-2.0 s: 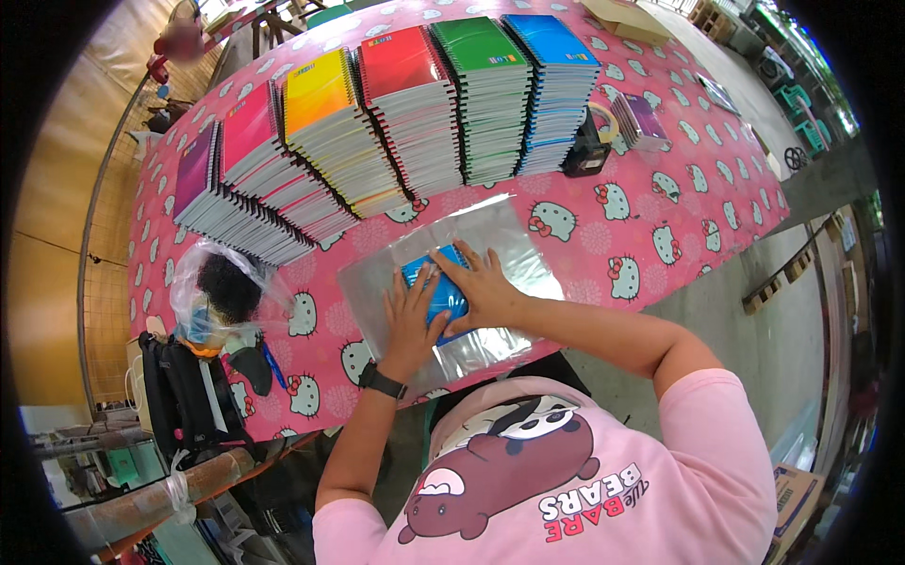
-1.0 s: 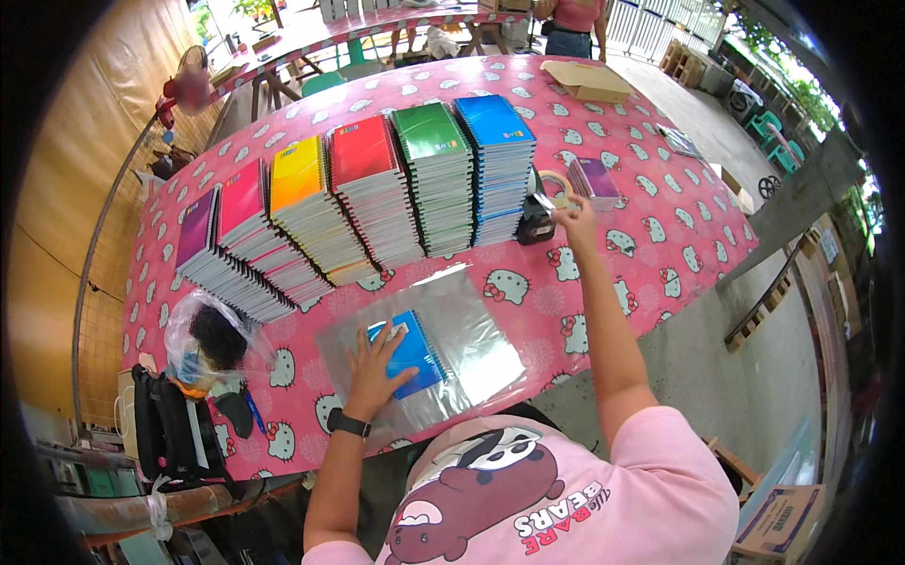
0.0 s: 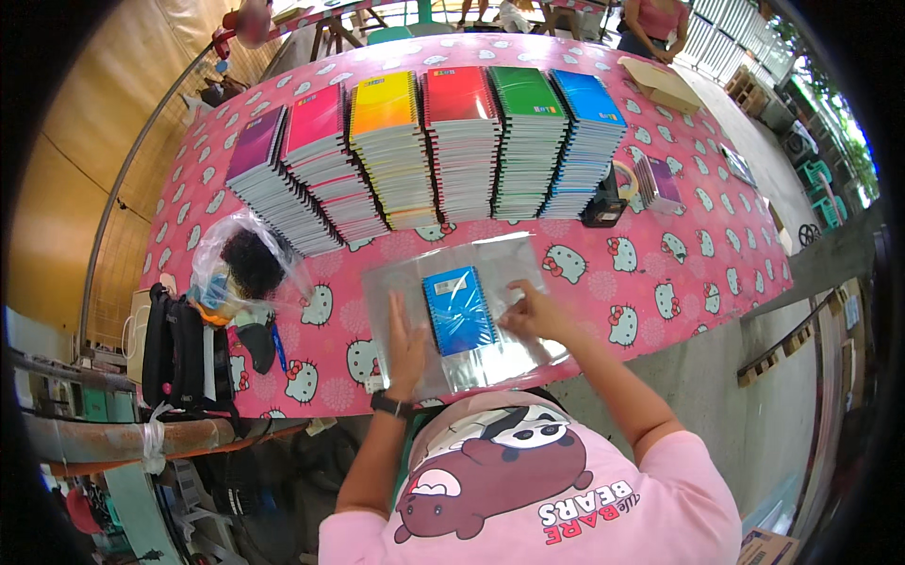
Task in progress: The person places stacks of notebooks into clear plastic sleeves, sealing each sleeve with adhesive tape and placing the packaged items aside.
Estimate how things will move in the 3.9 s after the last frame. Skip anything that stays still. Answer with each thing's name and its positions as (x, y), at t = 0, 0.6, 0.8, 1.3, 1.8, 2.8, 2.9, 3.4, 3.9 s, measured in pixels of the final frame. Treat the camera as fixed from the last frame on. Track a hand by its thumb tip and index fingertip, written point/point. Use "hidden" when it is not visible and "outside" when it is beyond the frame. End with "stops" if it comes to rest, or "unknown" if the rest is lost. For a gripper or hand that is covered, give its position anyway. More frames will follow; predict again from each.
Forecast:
stack of small spiral notebooks in clear plastic wrap: (458, 311) (453, 286) (451, 296) (454, 294) (455, 298) (444, 299) (450, 296) (444, 297) (440, 291)
left hand: (436, 329)/(403, 293) (461, 317)/(431, 268) (457, 326)/(422, 274) (403, 329)/(407, 307) (424, 334)/(432, 291) (439, 349)/(451, 307) (442, 347)/(447, 305) (439, 346)/(429, 304) (450, 344)/(445, 295)
right hand: (502, 321)/(504, 286) (473, 314)/(475, 257) (485, 313)/(490, 258) (473, 305)/(473, 249) (473, 311)/(467, 248) (463, 329)/(453, 269) (464, 328)/(452, 265) (456, 300)/(443, 248) (448, 313)/(445, 241)

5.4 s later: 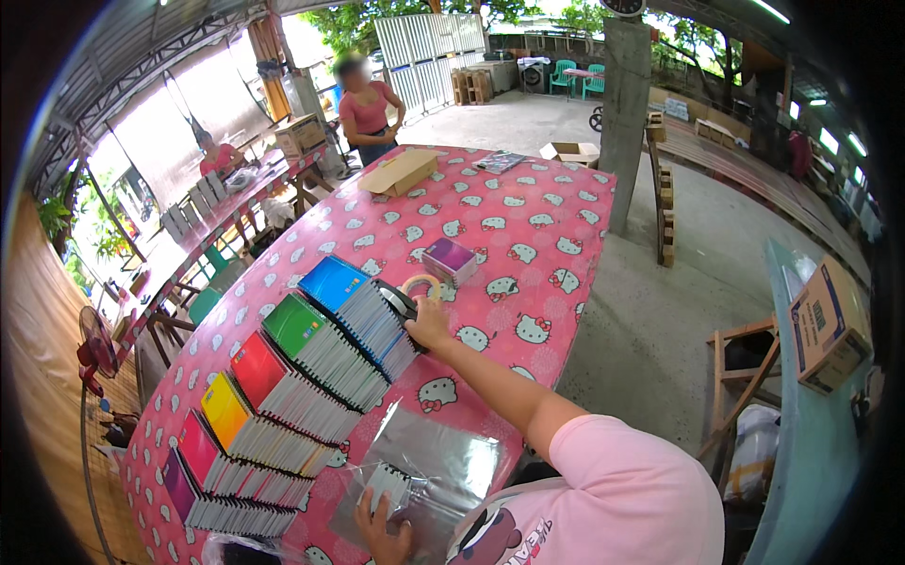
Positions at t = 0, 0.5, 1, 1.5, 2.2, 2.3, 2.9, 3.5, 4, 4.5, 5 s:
left hand: (406, 527)/(386, 496) (401, 528)/(381, 499) (405, 525)/(385, 497) (409, 524)/(380, 500) (408, 523)/(373, 489) (404, 523)/(371, 495) (402, 507)/(366, 496) (406, 508)/(341, 483) (403, 511)/(354, 483) (368, 493)/(363, 488) (400, 510)/(370, 490)
right hand: (404, 323)/(413, 302) (409, 322)/(414, 305) (397, 408)/(394, 395) (367, 498)/(356, 483) (389, 482)/(368, 436) (392, 485)/(372, 437) (385, 482)/(380, 447) (375, 482)/(351, 454) (383, 472)/(358, 443) (391, 477)/(366, 456) (410, 503)/(370, 478)

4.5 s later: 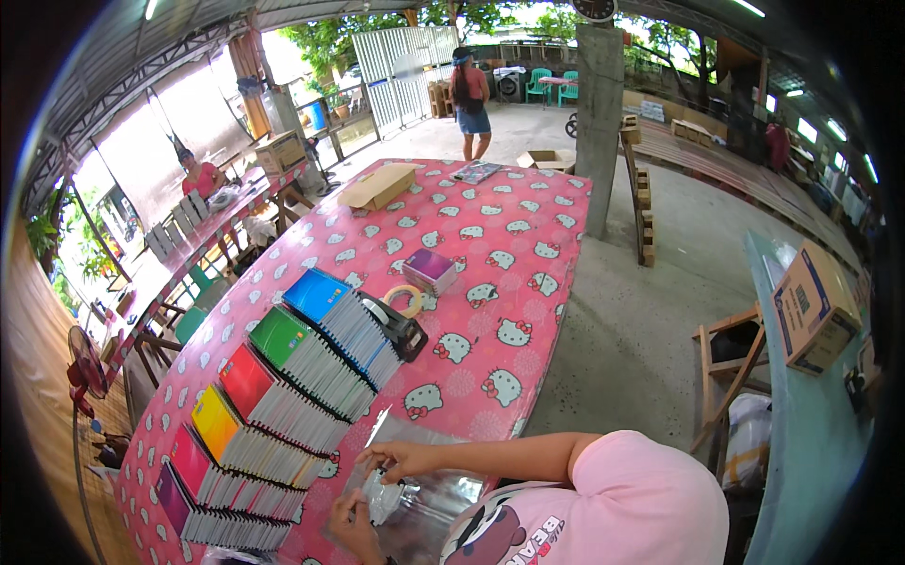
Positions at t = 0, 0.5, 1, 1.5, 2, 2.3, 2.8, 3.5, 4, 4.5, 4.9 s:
stack of small spiral notebooks in clear plastic wrap: (382, 496) (385, 501) (378, 505) (372, 513) (380, 498) (381, 500) (383, 500) (387, 504) (383, 508) (387, 501) (392, 499)
left hand: (362, 500)/(356, 496) (393, 516)/(363, 497) (382, 519)/(361, 506) (380, 522)/(323, 510) (380, 510)/(315, 516) (381, 510)/(318, 510) (380, 508)/(321, 512) (434, 506)/(390, 496) (430, 514)/(387, 498) (437, 511)/(390, 494) (434, 509)/(388, 489)
right hand: (383, 484)/(357, 464) (403, 507)/(362, 484) (399, 511)/(371, 495) (387, 517)/(354, 501) (394, 495)/(346, 472) (382, 497)/(349, 486) (378, 503)/(346, 483) (387, 374)/(382, 362) (402, 321)/(403, 306) (369, 437)/(356, 427) (374, 499)/(344, 486)

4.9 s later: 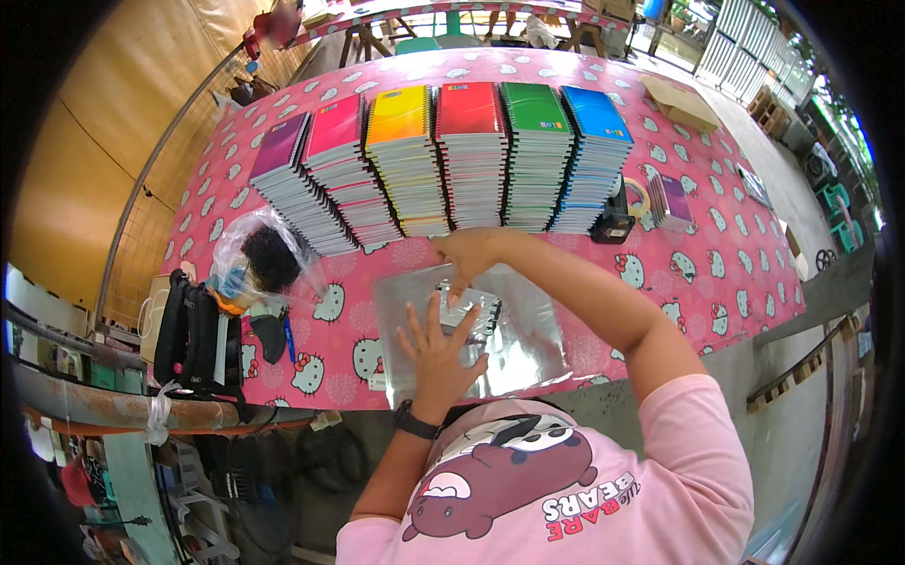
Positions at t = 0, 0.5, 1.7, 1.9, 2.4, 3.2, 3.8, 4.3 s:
stack of small spiral notebooks in clear plastic wrap: (465, 316) (466, 309) (516, 307) (518, 315) stops
left hand: (482, 360)/(476, 308) (478, 339)/(489, 273) (520, 341)/(526, 327) (479, 317)/(484, 304) (471, 357)/(492, 321) (469, 366)/(488, 319) (486, 369)/(520, 332) (484, 366)/(517, 332)
right hand: (451, 301)/(440, 266) (525, 298)/(528, 275) (549, 325)/(553, 279) (536, 328)/(544, 280) (535, 330)/(546, 283) (529, 332)/(534, 284) (524, 337)/(538, 270) (632, 212)/(649, 206)

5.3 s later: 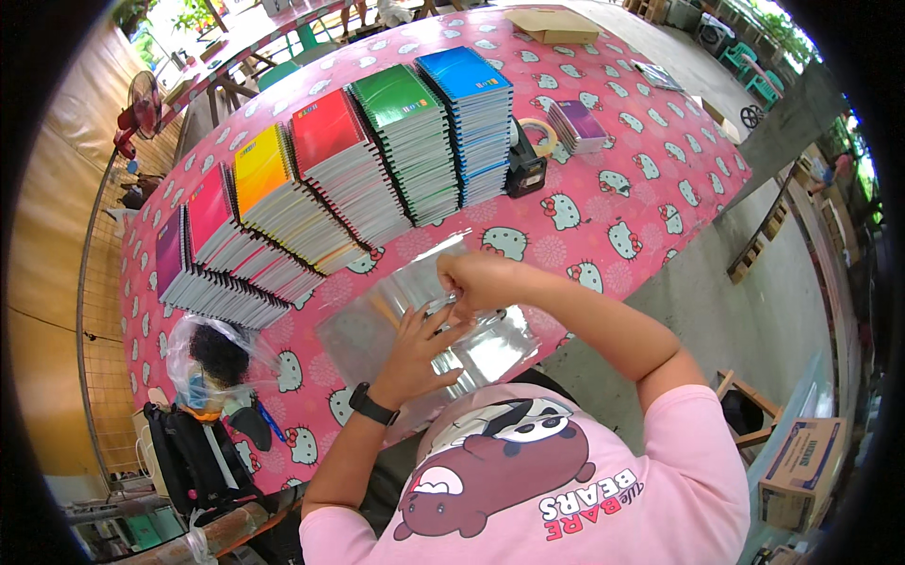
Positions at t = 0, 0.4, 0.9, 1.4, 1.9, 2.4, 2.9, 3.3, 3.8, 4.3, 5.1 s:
left hand: (456, 373)/(471, 326) (455, 371)/(470, 318) (449, 323)/(439, 301) (439, 290)/(430, 276) (456, 314)/(448, 290) (457, 295)/(451, 281) (464, 342)/(460, 314) (456, 323)/(441, 300) (444, 312)/(402, 287) (501, 349)/(471, 311) (495, 350)/(469, 313)
right hand: (456, 320)/(452, 283) (515, 293)/(517, 246) (499, 292)/(507, 243) (480, 308)/(483, 254) (461, 291)/(445, 260) (471, 292)/(462, 263) (486, 343)/(472, 304) (475, 333)/(478, 277) (455, 302)/(448, 275) (536, 156)/(541, 142) (503, 219)/(500, 207)

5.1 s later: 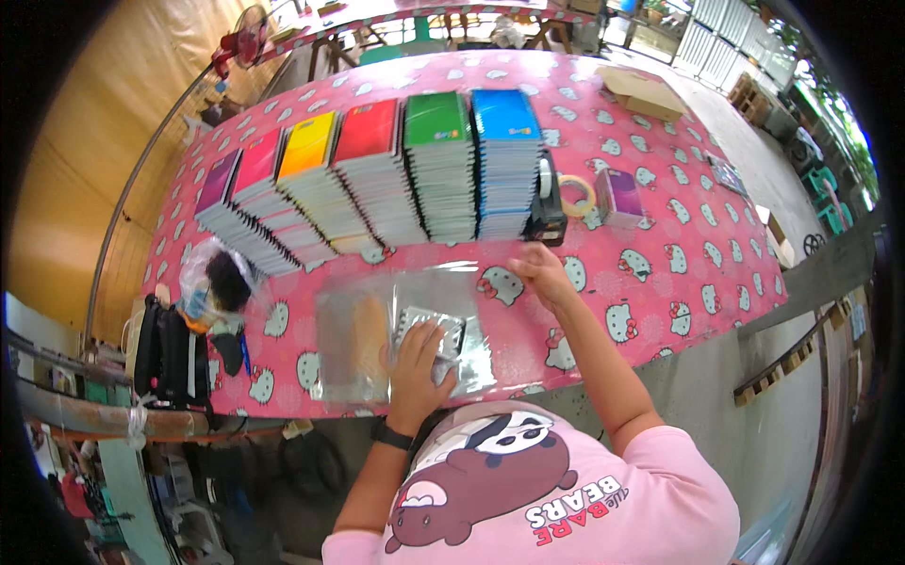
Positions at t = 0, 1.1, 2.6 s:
stack of small spiral notebooks in clear plastic wrap: (430, 336) (443, 337) (654, 211)
left hand: (453, 374)/(441, 331) (451, 369)/(462, 318) (657, 199)/(659, 207)
right hand: (513, 261)/(517, 249) (457, 327)/(460, 313) (632, 457)/(641, 452)

